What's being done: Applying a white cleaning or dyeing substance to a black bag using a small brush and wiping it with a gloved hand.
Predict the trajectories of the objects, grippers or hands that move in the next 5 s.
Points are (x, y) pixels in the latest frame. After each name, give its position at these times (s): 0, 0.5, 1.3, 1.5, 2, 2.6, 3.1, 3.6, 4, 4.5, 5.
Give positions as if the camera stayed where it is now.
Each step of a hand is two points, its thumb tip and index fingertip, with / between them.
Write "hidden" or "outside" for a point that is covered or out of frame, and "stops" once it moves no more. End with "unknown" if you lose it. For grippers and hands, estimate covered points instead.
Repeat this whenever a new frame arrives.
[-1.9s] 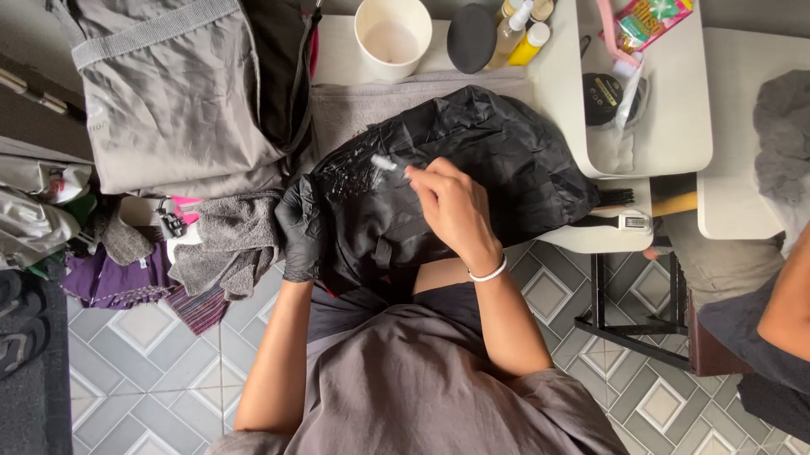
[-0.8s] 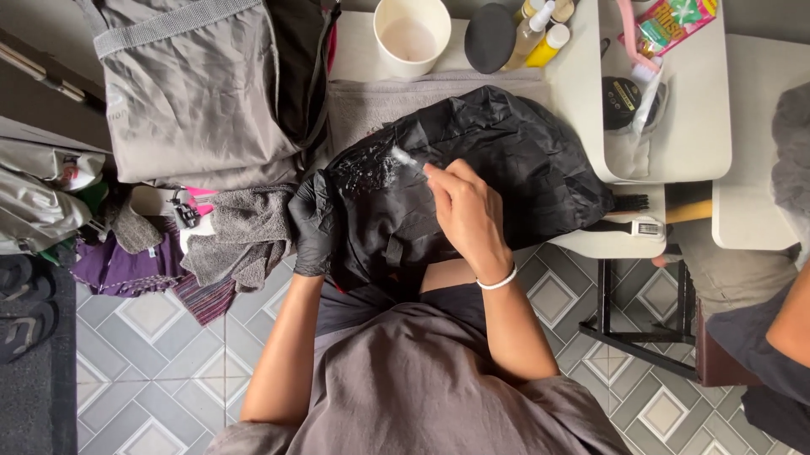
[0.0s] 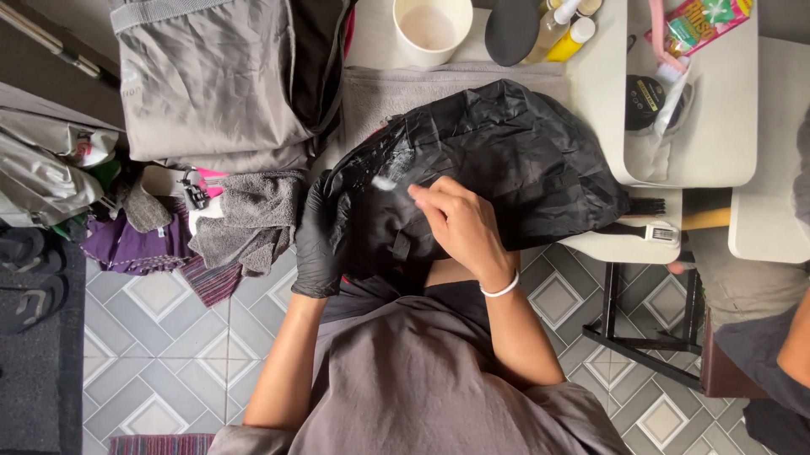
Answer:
small white-bristled toothbrush: (401, 190) (387, 189) (373, 205) (368, 205) (372, 194) (366, 186) (365, 197) (375, 211) (390, 204) (428, 170) (416, 117)
gray terry wiping cloth: (253, 220) (253, 220) (253, 220) (253, 220) (253, 220) (253, 220) (253, 220) (253, 220) (253, 220) (253, 220) (272, 198)
left hand: (353, 196)/(346, 175) (343, 169)/(337, 165) (324, 168)/(329, 170) (332, 179)/(332, 178) (334, 182)/(335, 177) (329, 181)/(334, 185) (330, 176)/(338, 186) (326, 176)/(336, 183) (344, 193)/(336, 182) (351, 211)/(329, 178) (272, 220)/(253, 191)
right hand: (421, 199)/(411, 195) (408, 189)/(398, 192) (391, 198)/(382, 201) (388, 198)/(375, 200) (392, 188)/(378, 191) (387, 185)/(373, 189) (387, 189)/(373, 198) (397, 203)/(383, 208) (411, 201)/(398, 205) (456, 174)/(436, 170) (438, 131)/(422, 122)

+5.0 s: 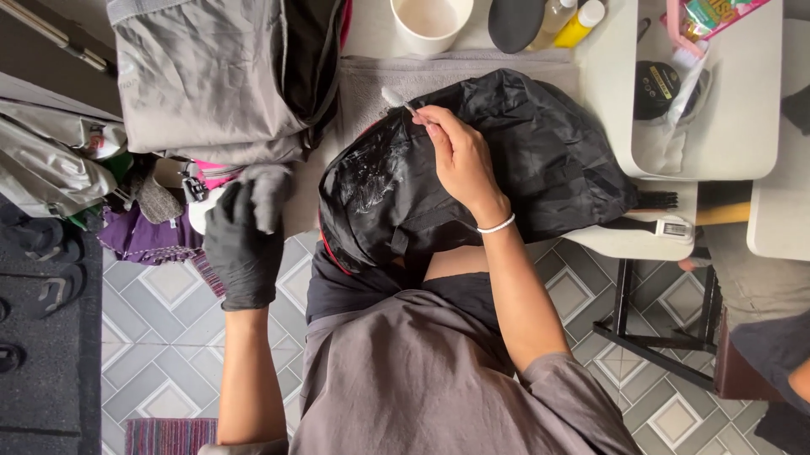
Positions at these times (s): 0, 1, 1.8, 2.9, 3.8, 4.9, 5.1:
small white-bristled toothbrush: (409, 109) (411, 109) (412, 108) (407, 112) (426, 194) (462, 20) (437, 1)
black nylon bag: (487, 158) (496, 165) (497, 165) (487, 171) (479, 158) (471, 167) (468, 175)
gray terry wiping cloth: (266, 192) (350, 205) (346, 174) (374, 168) (367, 154) stops
left hand: (268, 214)/(247, 186) (349, 223)/(348, 192) (360, 202)/(354, 160) (361, 193)/(366, 160) (361, 172)/(352, 138) (365, 187)/(345, 141) (362, 187)/(345, 143)
right hand: (431, 123)/(415, 114) (428, 126)/(418, 110) (431, 125)/(420, 114) (430, 129)/(420, 115) (446, 208)/(432, 196) (484, 38)/(472, 25) (464, 3)/(464, 18)

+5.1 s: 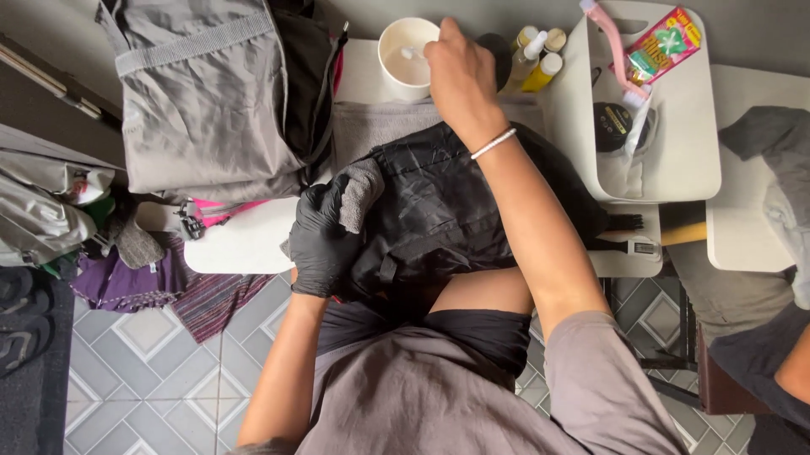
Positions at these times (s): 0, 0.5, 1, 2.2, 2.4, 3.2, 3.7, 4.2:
small white-bristled toothbrush: (420, 56) (413, 62) (419, 72) (415, 206) (408, 206) (394, 202) (411, 212) (429, 218)
black nylon bag: (456, 205) (456, 203) (456, 205) (471, 188) stops
left hand: (357, 219)/(341, 179) (358, 219)/(340, 178) (355, 223)/(339, 177) (357, 210)/(339, 175) (355, 207)/(340, 176) (358, 200)/(330, 174) (351, 200)/(331, 177) (351, 202)/(333, 176)
right hand: (444, 57)/(445, 69) (444, 64)/(445, 59) (440, 66)/(431, 78) (432, 224)/(422, 212) (427, 222)/(416, 212) (412, 220)/(399, 210) (427, 232)/(418, 220) (443, 236)/(435, 227)

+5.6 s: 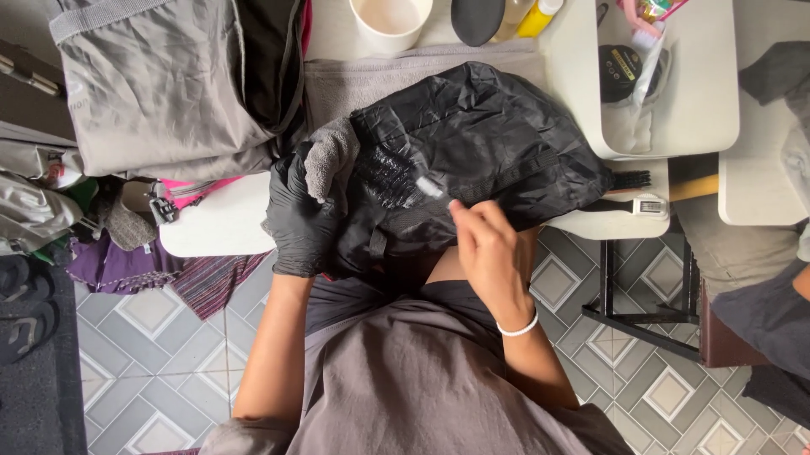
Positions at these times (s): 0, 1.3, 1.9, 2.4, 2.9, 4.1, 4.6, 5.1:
small white-bristled toothbrush: (444, 197) (444, 94) (447, 98) (452, 95) (447, 98) (439, 101) (444, 100) (486, 41)
black nylon bag: (462, 152) (443, 162) (448, 161) (446, 162) (445, 163) (439, 166) (443, 166) (456, 170)
gray terry wiping cloth: (330, 157) (380, 165) (360, 155) (395, 165) (399, 163) (259, 208) (231, 224) (231, 224)
left hand: (330, 172)/(309, 143) (375, 189)/(365, 148) (379, 164)/(367, 142) (385, 199)/(379, 159) (389, 198)/(391, 149) (266, 220)/(250, 182) (332, 223)/(320, 183) (384, 140)/(353, 139)
right hand: (457, 216)/(450, 212) (457, 120)/(452, 107) (455, 121)/(453, 105) (459, 124)/(456, 106) (457, 125)/(453, 108) (449, 130)/(446, 112) (458, 128)/(451, 113) (473, 97)/(500, 76)

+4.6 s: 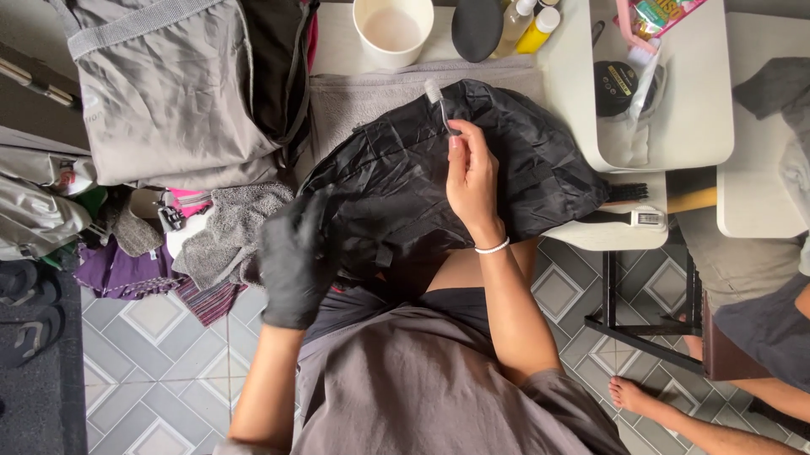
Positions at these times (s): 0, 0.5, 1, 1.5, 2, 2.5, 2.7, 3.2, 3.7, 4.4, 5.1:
small white-bristled toothbrush: (444, 114) (486, 57) (487, 59) (497, 32) (472, 47) (389, 25) (388, 24) (417, 25) (441, 160) (433, 154) (424, 178)
black nylon bag: (443, 177) (456, 180) (458, 178) (451, 169) (448, 170) (439, 173) (436, 176) (446, 175) (459, 161) stops
left hand: (335, 232)/(324, 193) (386, 152)/(356, 150) (406, 157)/(364, 157) (376, 145)/(365, 140) (380, 141)/(361, 134) (364, 143)/(359, 134) (368, 138)/(357, 143) (385, 127)/(376, 116) (376, 121)/(373, 108) (373, 121)/(376, 103) (379, 129)/(387, 107)
right hand: (458, 140)/(451, 125) (473, 110)/(499, 91) (492, 104)/(505, 98) (480, 69)/(507, 67) (477, 71)/(477, 68) (414, 22)/(416, 46) (412, 16)/(417, 43) (433, 33)/(425, 39) (458, 183)/(448, 169) (438, 183)/(430, 168) (441, 201)/(430, 188)

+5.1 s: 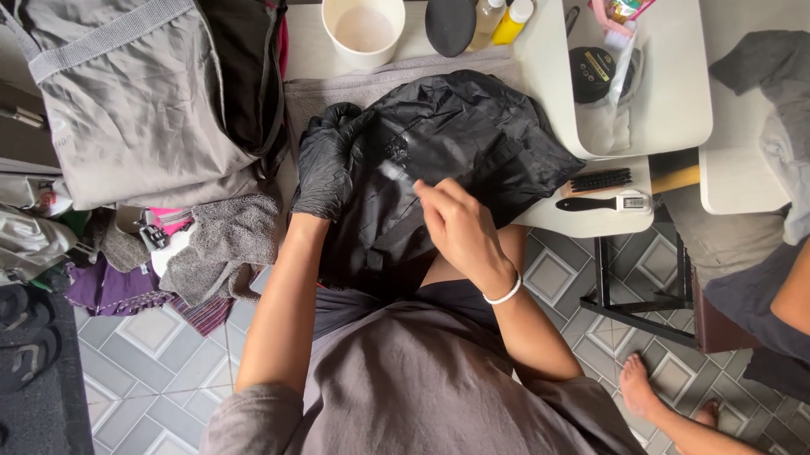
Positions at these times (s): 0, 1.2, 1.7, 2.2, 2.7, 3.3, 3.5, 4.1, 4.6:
small white-bristled toothbrush: (408, 179) (432, 191) (420, 212) (440, 208) (442, 211) (460, 199) (459, 194) (442, 189) (448, 169)
left hand: (359, 132)/(365, 109) (369, 141)/(374, 117) (383, 132)/(376, 110) (384, 131)/(380, 108) (364, 145)/(371, 114) (376, 136)/(374, 111) (370, 137)/(373, 113) (368, 140)/(372, 113) (362, 146)/(372, 118)
right hand: (425, 201)/(414, 188) (446, 210)/(438, 201) (437, 229)/(426, 224) (456, 231)/(448, 220) (456, 232)/(450, 227) (471, 219)/(465, 213) (472, 212)/(466, 204) (456, 207)/(447, 199) (462, 189)/(452, 185)

